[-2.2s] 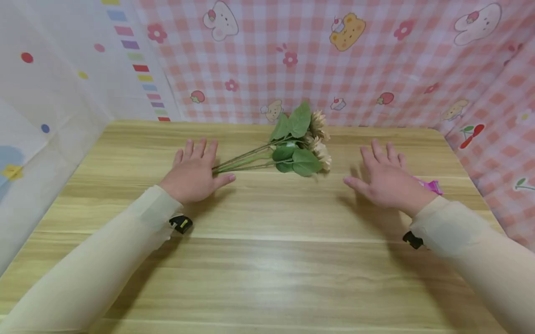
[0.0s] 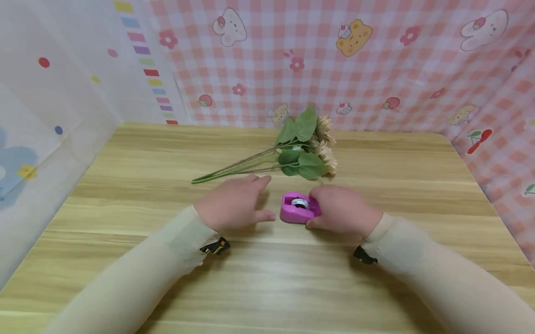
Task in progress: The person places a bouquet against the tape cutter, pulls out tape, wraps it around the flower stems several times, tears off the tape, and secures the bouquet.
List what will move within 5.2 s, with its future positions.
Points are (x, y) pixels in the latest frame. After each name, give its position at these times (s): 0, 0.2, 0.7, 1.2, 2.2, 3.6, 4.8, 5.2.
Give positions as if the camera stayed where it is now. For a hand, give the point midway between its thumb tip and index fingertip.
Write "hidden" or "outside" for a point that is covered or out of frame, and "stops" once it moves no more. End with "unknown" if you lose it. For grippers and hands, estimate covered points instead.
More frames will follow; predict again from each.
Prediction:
left hand: (272, 194) (280, 203) (287, 210) stops
right hand: (309, 216) (303, 216) (302, 216) (303, 212) (306, 205) (315, 202) (321, 203) (321, 203)

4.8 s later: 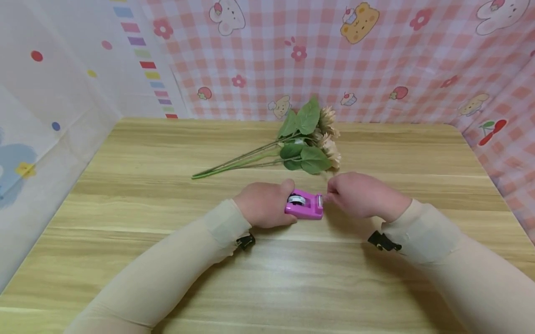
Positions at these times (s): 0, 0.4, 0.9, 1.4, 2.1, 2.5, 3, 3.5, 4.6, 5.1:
left hand: (290, 207) (290, 208) (290, 208) (290, 207) (289, 208) (277, 207) (243, 173) (222, 168) (216, 171) (216, 171)
right hand: (324, 199) (324, 199) (324, 200) (325, 202) (330, 202) (343, 201) (354, 193) (367, 175) unknown

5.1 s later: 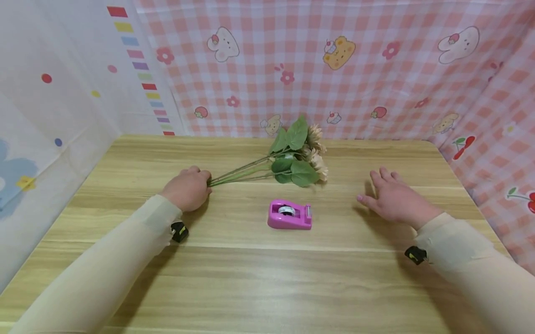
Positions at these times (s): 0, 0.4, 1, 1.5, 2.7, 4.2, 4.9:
artificial flower bouquet: (282, 162) (282, 162) (283, 161) (281, 153) (310, 162) (361, 201) (382, 201)
left hand: (211, 183) (211, 184) (209, 187) (216, 192) (255, 195) (298, 241) (303, 240)
right hand: (359, 184) (357, 185) (356, 185) (356, 187) (371, 174) (360, 165) (318, 199)

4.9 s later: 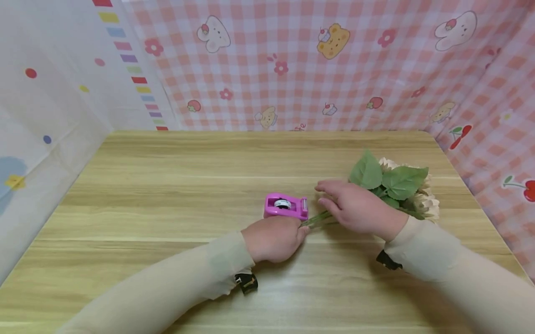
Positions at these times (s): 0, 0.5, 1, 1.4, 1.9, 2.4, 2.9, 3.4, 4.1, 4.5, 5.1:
artificial flower bouquet: (378, 193) (379, 196) (379, 197) (377, 196) (371, 190) (354, 177) (332, 170) (313, 167) stops
left hand: (298, 234) (297, 233) (296, 235) (295, 234) (296, 233) (301, 230) (310, 230) (315, 232) (314, 224) stops
right hand: (314, 193) (309, 201) (305, 205) (305, 208) (310, 204) (310, 203) (310, 203) (309, 202) (311, 203) (312, 205) (312, 209)

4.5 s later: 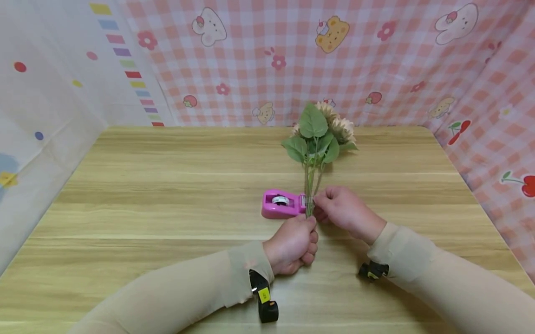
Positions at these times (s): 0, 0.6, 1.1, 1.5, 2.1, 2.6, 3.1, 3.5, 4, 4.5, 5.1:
artificial flower bouquet: (313, 161) (315, 162) (315, 162) (310, 160) (306, 159) (304, 159) (305, 160) (307, 157) (311, 155) (316, 153) (300, 154)
left hand: (312, 220) (311, 221) (310, 221) (312, 221) (316, 226) (314, 227) (300, 215) (282, 198) stops
right hand: (309, 202) (310, 206) (314, 205) (307, 201) (299, 203) (297, 205) (296, 205) (297, 204) (299, 200) (299, 198) (301, 193)

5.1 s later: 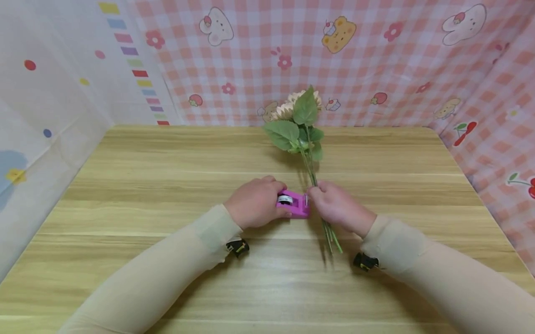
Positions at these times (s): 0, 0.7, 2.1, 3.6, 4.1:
artificial flower bouquet: (306, 154) (306, 155) (316, 153) (321, 149) (327, 149)

